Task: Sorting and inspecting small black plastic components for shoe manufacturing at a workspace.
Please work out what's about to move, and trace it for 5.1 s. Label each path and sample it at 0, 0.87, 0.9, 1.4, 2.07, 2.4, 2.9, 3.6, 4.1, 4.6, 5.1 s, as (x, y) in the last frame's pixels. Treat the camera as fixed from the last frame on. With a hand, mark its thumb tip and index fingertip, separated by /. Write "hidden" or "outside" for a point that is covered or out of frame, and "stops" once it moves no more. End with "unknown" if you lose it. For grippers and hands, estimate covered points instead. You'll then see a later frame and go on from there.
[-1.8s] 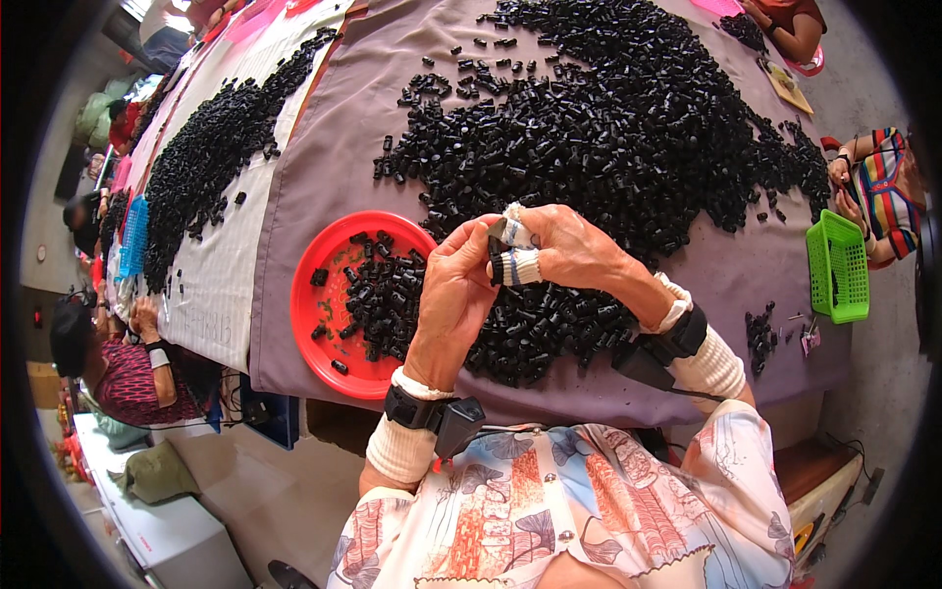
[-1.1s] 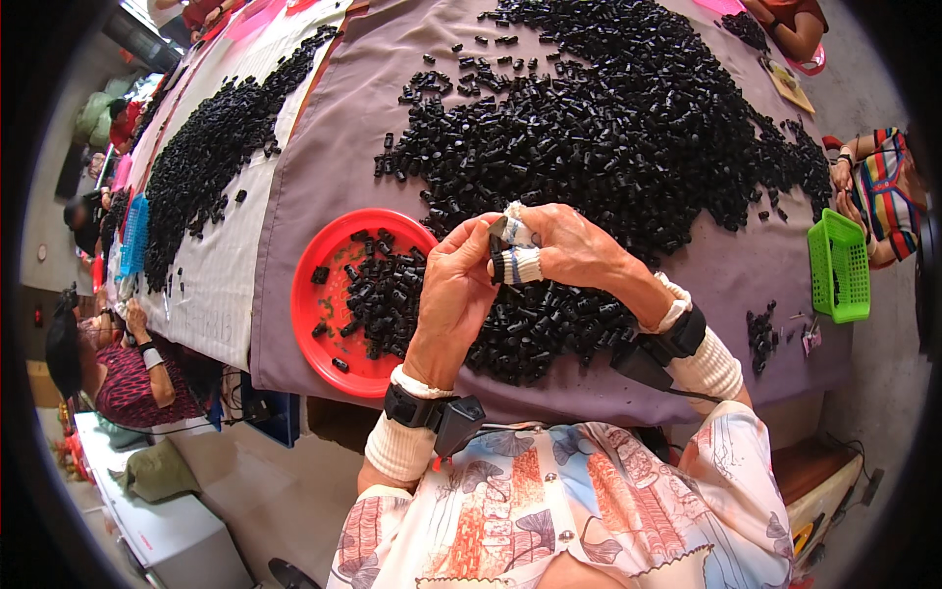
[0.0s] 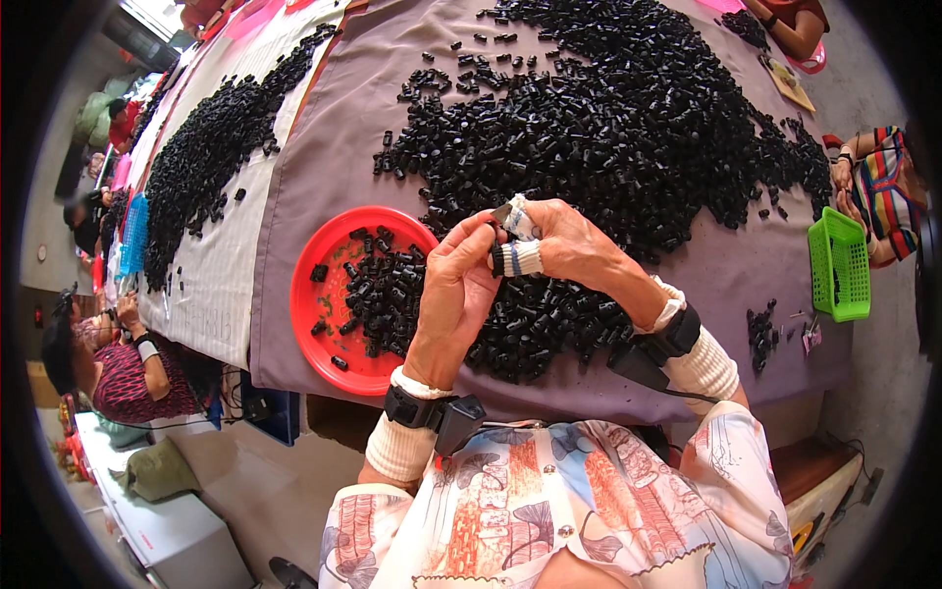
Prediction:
small metal trimming blade: (503, 214) (492, 236) (493, 237) (491, 237) (497, 236) (505, 229) (552, 198) (548, 214) (504, 217) stops
small black plastic component: (493, 231) (488, 254) (489, 254) (487, 254) (493, 251) (488, 249) hidden hidden hidden hidden hidden
small black plastic component: hidden hidden hidden hidden hidden hidden hidden (500, 223) (488, 237) (495, 244) (496, 241)
left hand: (476, 226)/(488, 210) (466, 232)/(490, 224) (467, 232)/(490, 223) (464, 231)/(486, 219) (471, 229)/(493, 221) (467, 231)/(489, 223) (381, 268)/(381, 261) (493, 227)/(497, 215) (458, 227)/(478, 209) (471, 232)/(486, 213) (473, 231)/(490, 211)
right hand: (499, 258)/(510, 247) (498, 276)/(515, 255) (498, 274)/(514, 254) (495, 269)/(503, 251) (494, 272)/(512, 268) (497, 270)/(512, 267) (558, 213)/(557, 220) (554, 231)/(555, 239) (496, 265)/(516, 248) (491, 274)/(515, 254) (494, 273)/(520, 260)

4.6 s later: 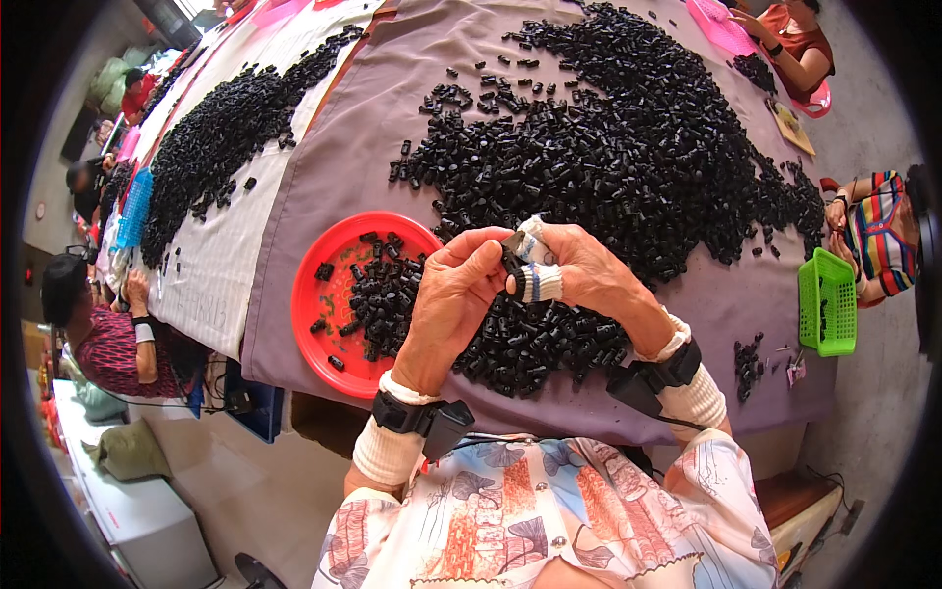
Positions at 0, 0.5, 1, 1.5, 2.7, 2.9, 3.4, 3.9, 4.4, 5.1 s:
small metal trimming blade: (514, 241) (516, 240) (518, 243) (520, 249) (519, 251) (520, 254) (524, 240) (520, 240) (555, 209) (552, 236)
left hand: (489, 246)/(503, 230) (489, 245)/(507, 228) (494, 245)/(513, 230) (499, 247)/(520, 237) (501, 249)/(518, 239) (503, 250)/(519, 241) (498, 245)/(515, 235) (500, 253)/(507, 238) (423, 269)/(420, 256) (485, 250)/(497, 237)
right hand: (506, 286)/(526, 271) (509, 286)/(530, 277) (511, 283)/(532, 273) (522, 288)/(537, 269) (522, 290)/(535, 272) (520, 289)/(534, 272) (516, 285)/(529, 273) (516, 284)/(525, 273) (560, 225)/(551, 233) (555, 265)/(549, 257)

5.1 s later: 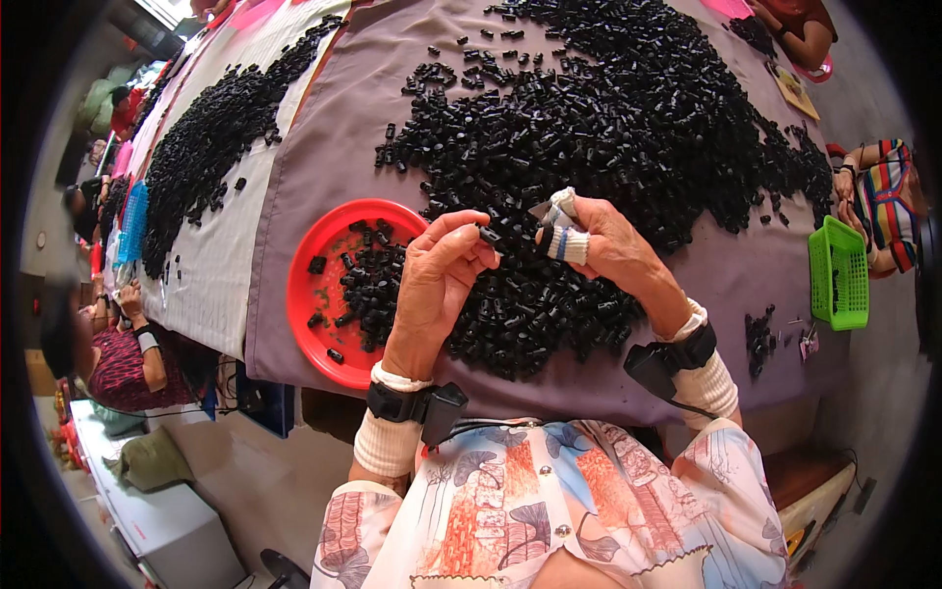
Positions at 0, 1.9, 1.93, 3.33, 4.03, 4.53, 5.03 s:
small metal trimming blade: (540, 211) (504, 224) (504, 224) (505, 225) (506, 230) (506, 229) (504, 213)
left hand: (469, 231)/(482, 216) (475, 223)/(497, 212) (475, 223)/(496, 212) (478, 219)/(497, 215) (485, 221)/(499, 216) (484, 224)/(498, 218) (478, 223)/(490, 212)
right hand: (545, 241)/(540, 233) (501, 267)/(523, 249) (501, 267)/(523, 248) (500, 270)/(517, 250) (501, 271)/(520, 253) (501, 270)/(517, 251) (491, 262)/(514, 258)

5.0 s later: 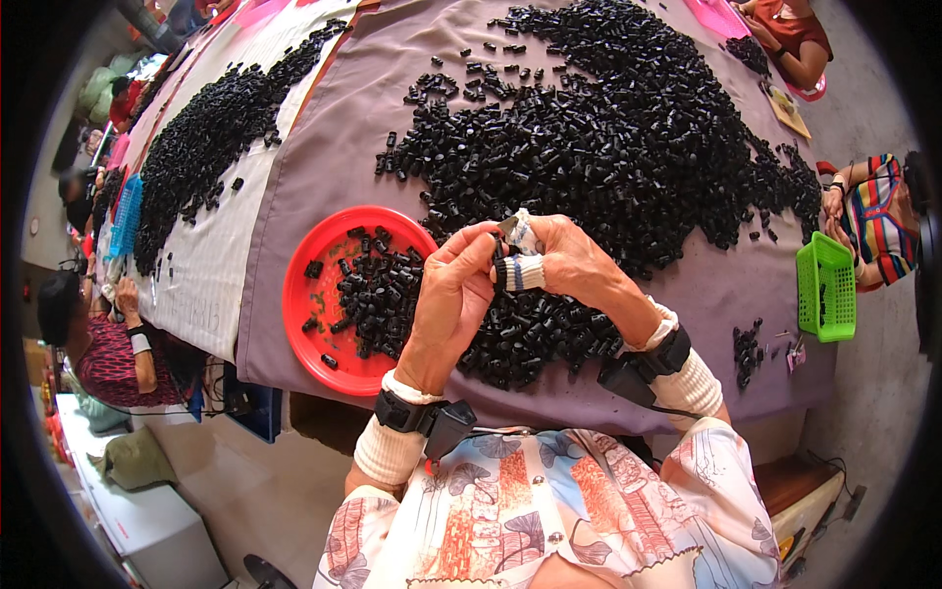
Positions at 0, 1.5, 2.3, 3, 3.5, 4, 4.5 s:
small metal trimming blade: (508, 225) (502, 244) (517, 212) (558, 211) (526, 218) (512, 219) (502, 226)
left hand: (482, 234)/(494, 224) (484, 234)/(497, 228) (382, 270)/(383, 257) (518, 263)/(522, 244) (483, 228)/(489, 215) (469, 231)/(486, 214) (468, 230)/(485, 210)
right hand: (494, 272)/(516, 269) (496, 282)/(512, 266) (530, 235)/(521, 240) (555, 232)/(558, 239) (521, 257)/(522, 239) (505, 261)/(510, 247) (499, 266)/(518, 251)

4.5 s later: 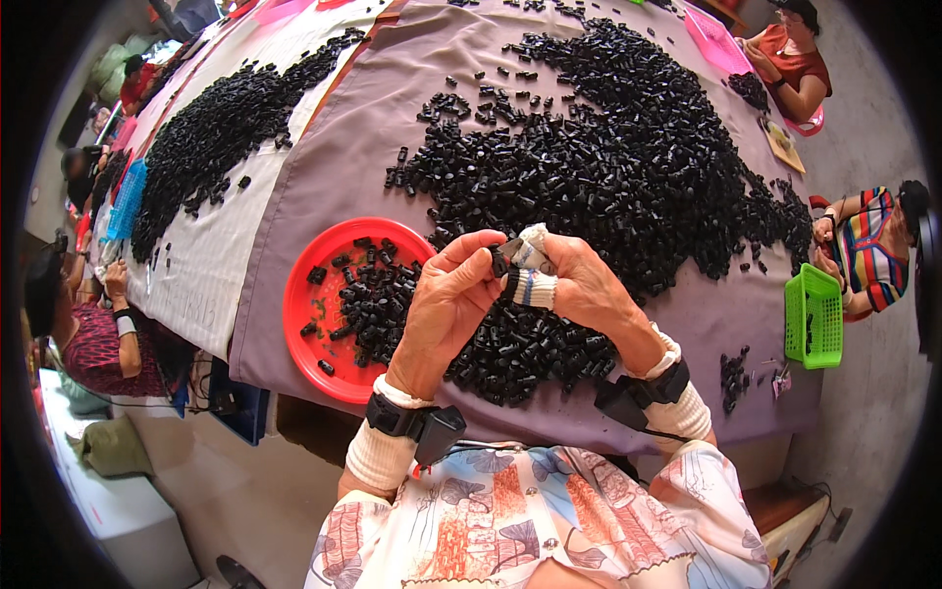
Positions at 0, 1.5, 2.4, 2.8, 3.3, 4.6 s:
small metal trimming blade: (511, 247) (518, 256) stops
small black plastic component: (499, 262) (514, 274) (516, 284) (515, 273) stops
left hand: (479, 248)/(496, 231) (500, 257)/(515, 242) (508, 266)/(518, 255) (503, 256)/(515, 245) stops
right hand: (507, 284)/(524, 272) (517, 296)/(529, 278) (515, 303)/(525, 299) (519, 297)/(527, 300) (506, 299)/(520, 289) (508, 299)/(525, 295)

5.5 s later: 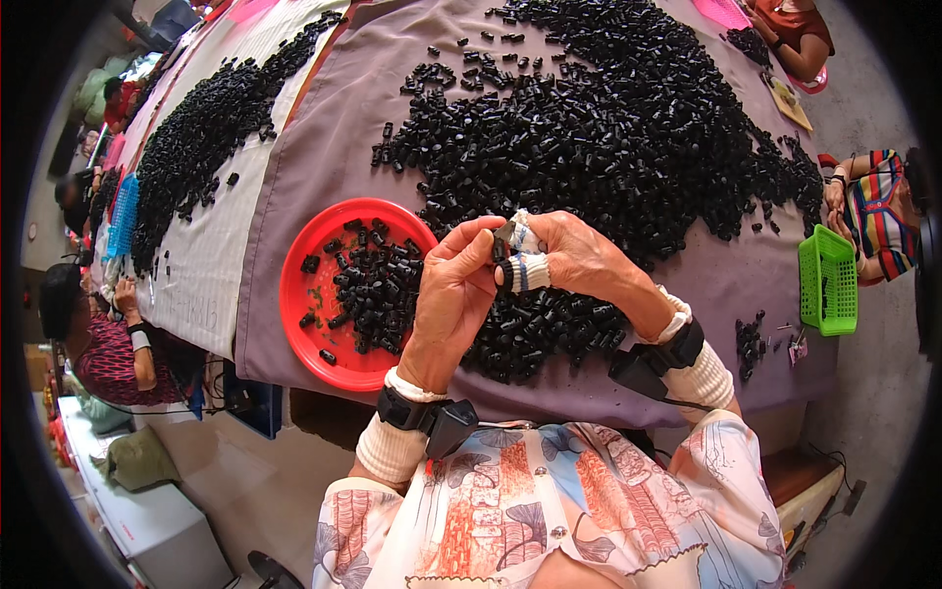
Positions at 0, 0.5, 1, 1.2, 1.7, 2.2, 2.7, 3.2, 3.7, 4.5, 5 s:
small metal trimming blade: (505, 231) (510, 216) (506, 227) (502, 230) (501, 239) (501, 238) (496, 234) (484, 226) (487, 241) (563, 210) (549, 216)
small black plastic component: (499, 249) (495, 242) (495, 250) (495, 251) (496, 256) (497, 255) (484, 250) (467, 257) (416, 271) hidden hidden
left hand: (477, 232)/(496, 220) (477, 233)/(490, 217) (473, 233)/(490, 223) (473, 232)/(493, 221) (477, 235)/(494, 225) (480, 232)/(495, 224) (464, 234)/(484, 225) (450, 255)/(453, 235) (392, 259)/(406, 247) (504, 262)/(503, 244) (499, 243)/(499, 223)
right hand: (502, 276)/(523, 259) (498, 267)/(514, 256) (505, 273)/(516, 254) (502, 275)/(516, 255) (508, 274)/(518, 257) (502, 274)/(520, 254) (491, 279)/(510, 274) (480, 272)/(496, 257) (510, 262)/(480, 247) (560, 233)/(561, 234) (551, 242)/(550, 245)

